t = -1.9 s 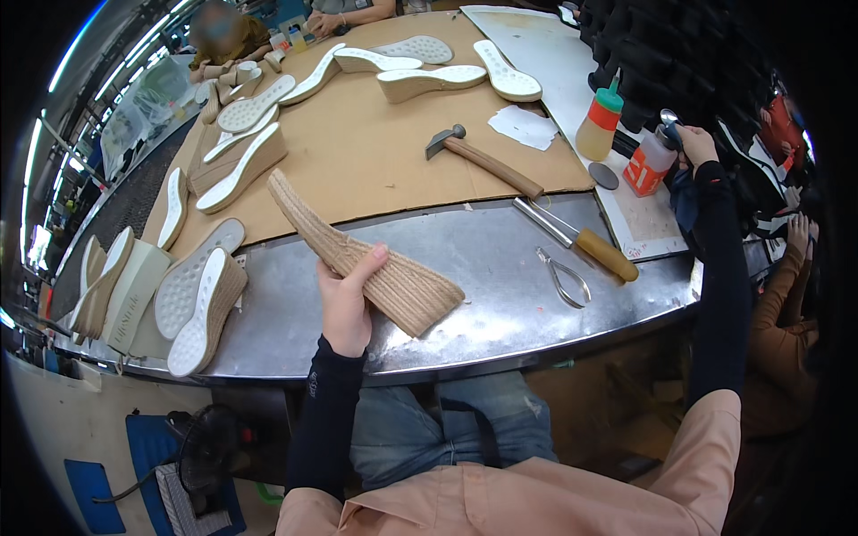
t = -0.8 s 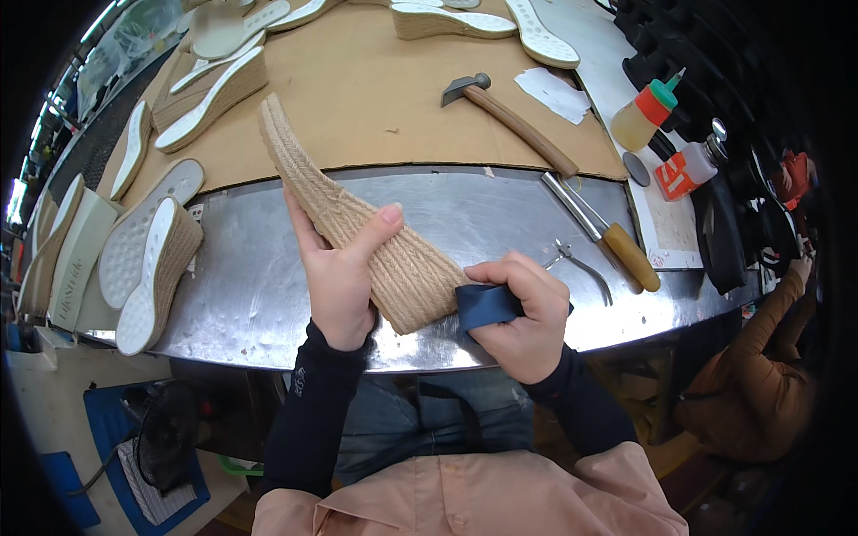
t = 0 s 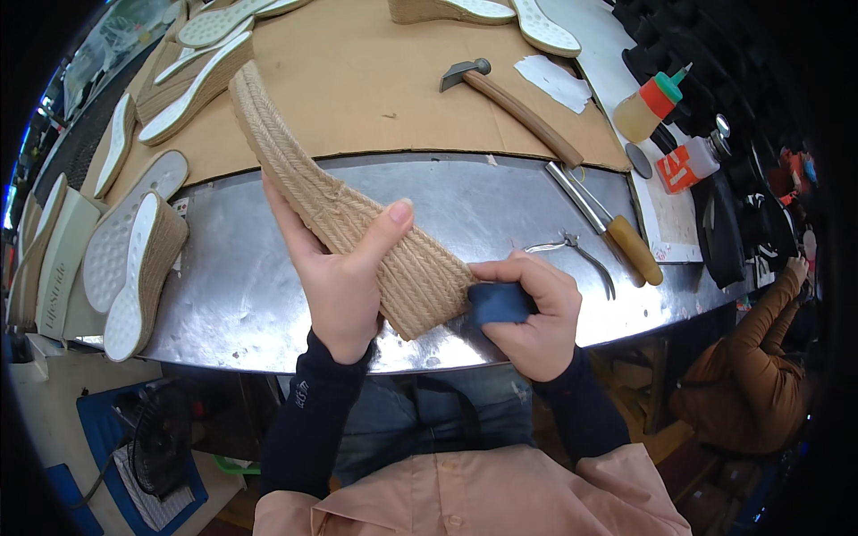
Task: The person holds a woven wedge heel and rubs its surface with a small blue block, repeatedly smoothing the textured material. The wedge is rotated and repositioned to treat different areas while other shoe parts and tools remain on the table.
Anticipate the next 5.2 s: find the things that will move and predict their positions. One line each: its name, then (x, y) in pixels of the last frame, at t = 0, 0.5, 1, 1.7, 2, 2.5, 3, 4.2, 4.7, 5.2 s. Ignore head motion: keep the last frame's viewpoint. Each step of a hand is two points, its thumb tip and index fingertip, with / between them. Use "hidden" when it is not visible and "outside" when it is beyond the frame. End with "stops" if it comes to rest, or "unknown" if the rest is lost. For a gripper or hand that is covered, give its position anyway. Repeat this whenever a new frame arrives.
blue cloth: (500, 303) (492, 293) (484, 279) (487, 295) (483, 294) (491, 297) (494, 319) (497, 324) (544, 251) (507, 340)
left hand: (403, 213)/(294, 172) (403, 210)/(296, 169) (400, 208)/(311, 168) (401, 210)/(311, 168) (402, 212)/(315, 166) (400, 212)/(330, 167) (400, 213)/(332, 165) (402, 218)/(331, 168) (405, 213)/(329, 157) (407, 212)/(325, 159)
right hand: (475, 300)/(481, 274) (473, 300)/(481, 275) (473, 296)/(474, 268) (470, 306)/(484, 282) (460, 301)/(476, 278) (471, 305)/(487, 284) (468, 319)/(487, 298) (472, 319)/(487, 300) (546, 231)/(548, 203) (495, 326)/(505, 297)

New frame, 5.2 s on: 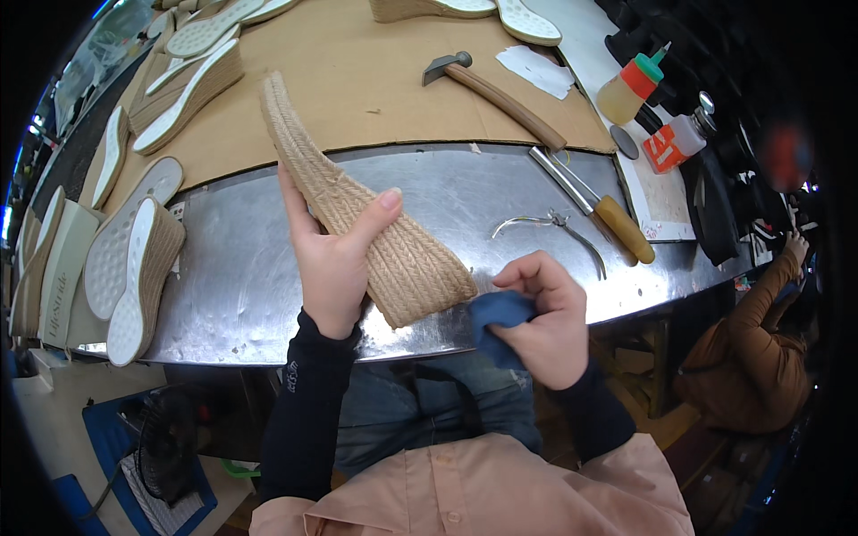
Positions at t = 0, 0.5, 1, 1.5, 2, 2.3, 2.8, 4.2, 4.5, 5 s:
woven jute wedge sole: (367, 230) (370, 230) (369, 230) (364, 237) (364, 237) (364, 237) (362, 233) (373, 216) stops
blue cloth: (499, 322) (480, 307) (472, 291) (532, 346) (555, 376) (618, 340) (709, 171) (508, 295) (495, 293) (489, 285)
left hand: (393, 202)/(314, 158) (396, 201)/(305, 163) (398, 201)/(308, 163) (445, 311)/(314, 229) (504, 406)/(519, 403) (536, 374)/(558, 361) (324, 151)/(295, 115) (336, 112)/(293, 87) stops
right hand: (485, 308)/(494, 279) (467, 282)/(476, 277) (466, 283)/(473, 274) (547, 330)/(562, 313) (577, 348)/(585, 325) (646, 278)/(637, 282) (714, 120)/(712, 123) (490, 284)/(499, 264) (478, 276)/(494, 272) (476, 278)/(491, 268)

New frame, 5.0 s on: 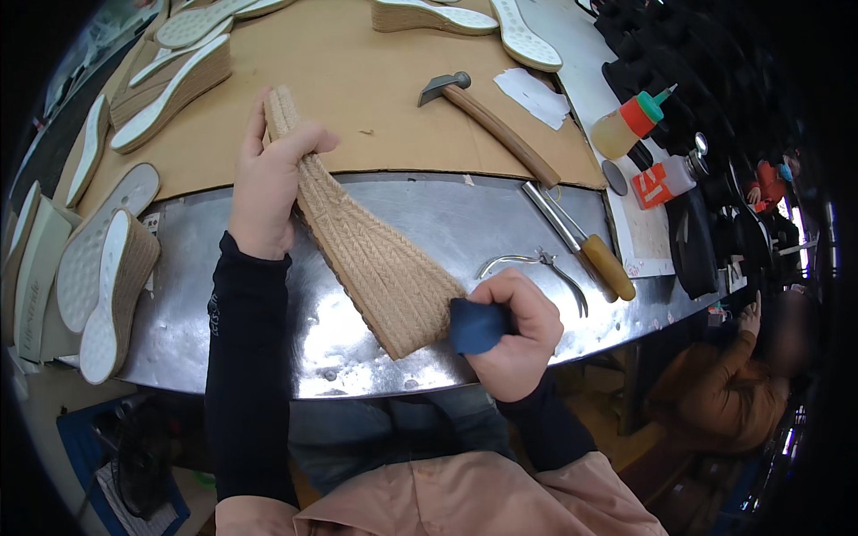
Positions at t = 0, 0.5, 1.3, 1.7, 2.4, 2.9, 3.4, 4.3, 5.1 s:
blue cloth: (477, 326) (485, 334) (490, 334) (478, 312) (482, 325) (505, 320) (486, 328) (489, 289) (485, 297)
left hand: (324, 136)/(285, 97) (320, 136)/(282, 96) (312, 136)/(288, 101) (309, 138)/(288, 103) (308, 133)/(274, 93) (319, 135)/(277, 90) stops
right hand: (463, 318)/(480, 310) (464, 313)/(481, 309) (467, 312)/(486, 303) (469, 312)/(485, 303) (469, 310)/(486, 309) (484, 301)/(494, 280) (471, 309)/(478, 301) (479, 291)/(484, 282) (490, 288)/(479, 270)

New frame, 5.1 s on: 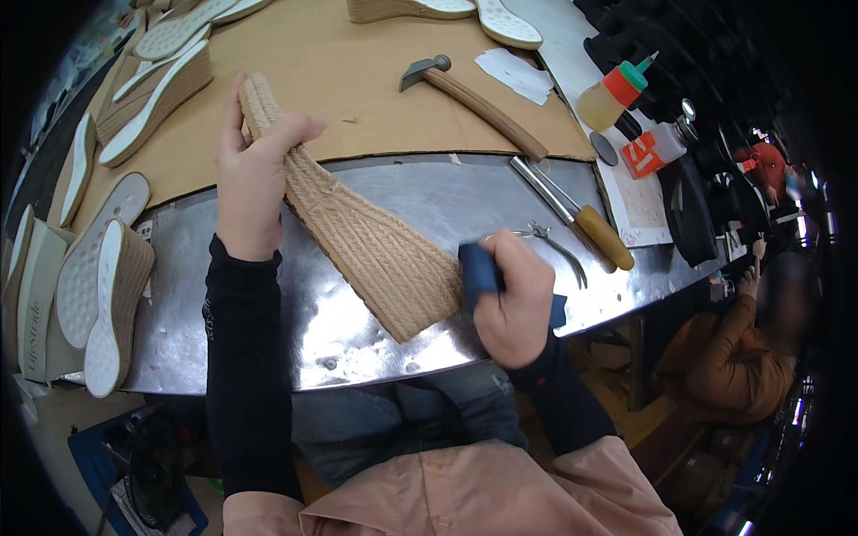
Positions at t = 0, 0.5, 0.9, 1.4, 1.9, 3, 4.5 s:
blue cloth: (480, 273) (483, 293) (486, 301) (476, 287) (486, 303) (505, 263) (480, 290)
right hand: (484, 265)/(472, 247) (463, 293)/(473, 274) (465, 287)/(473, 276) (463, 284)/(471, 275) (459, 291)/(470, 282) (490, 251)/(480, 232) (461, 293)/(471, 278)

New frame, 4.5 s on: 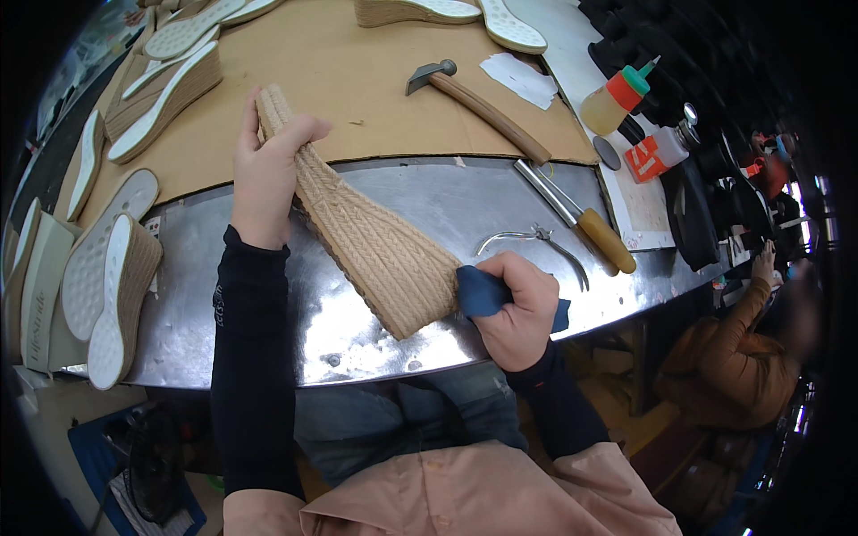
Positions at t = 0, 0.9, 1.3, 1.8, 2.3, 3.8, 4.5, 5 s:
blue cloth: (483, 291) (541, 257) (596, 259) (597, 306) (554, 301) (685, 176) (480, 296) (467, 281)
left hand: (317, 126)/(274, 97) (319, 126)/(273, 91) (324, 122)/(273, 83) (326, 121)/(272, 79) (332, 121)/(272, 73) (326, 124)/(274, 84) (325, 116)/(256, 58) (326, 117)/(254, 58)
right hand: (464, 293)/(474, 278) (555, 226)/(554, 207) (629, 225)/(632, 213) (604, 238)/(585, 233) (592, 228)/(577, 227) (694, 130)/(692, 141) (468, 286)/(458, 252) (450, 267)/(454, 257)

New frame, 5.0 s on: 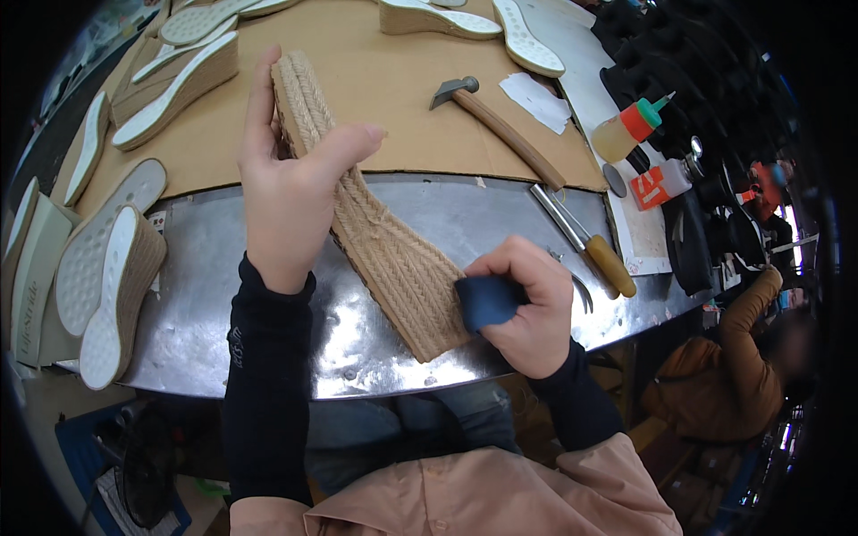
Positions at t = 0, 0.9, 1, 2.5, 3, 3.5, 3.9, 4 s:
right hand: (471, 288)/(477, 278) (469, 302)/(481, 283) (469, 300)/(482, 284) (468, 294)/(484, 281) (471, 290)/(488, 276) (466, 287)/(480, 280) (477, 301)/(492, 289) (478, 302)/(492, 289)

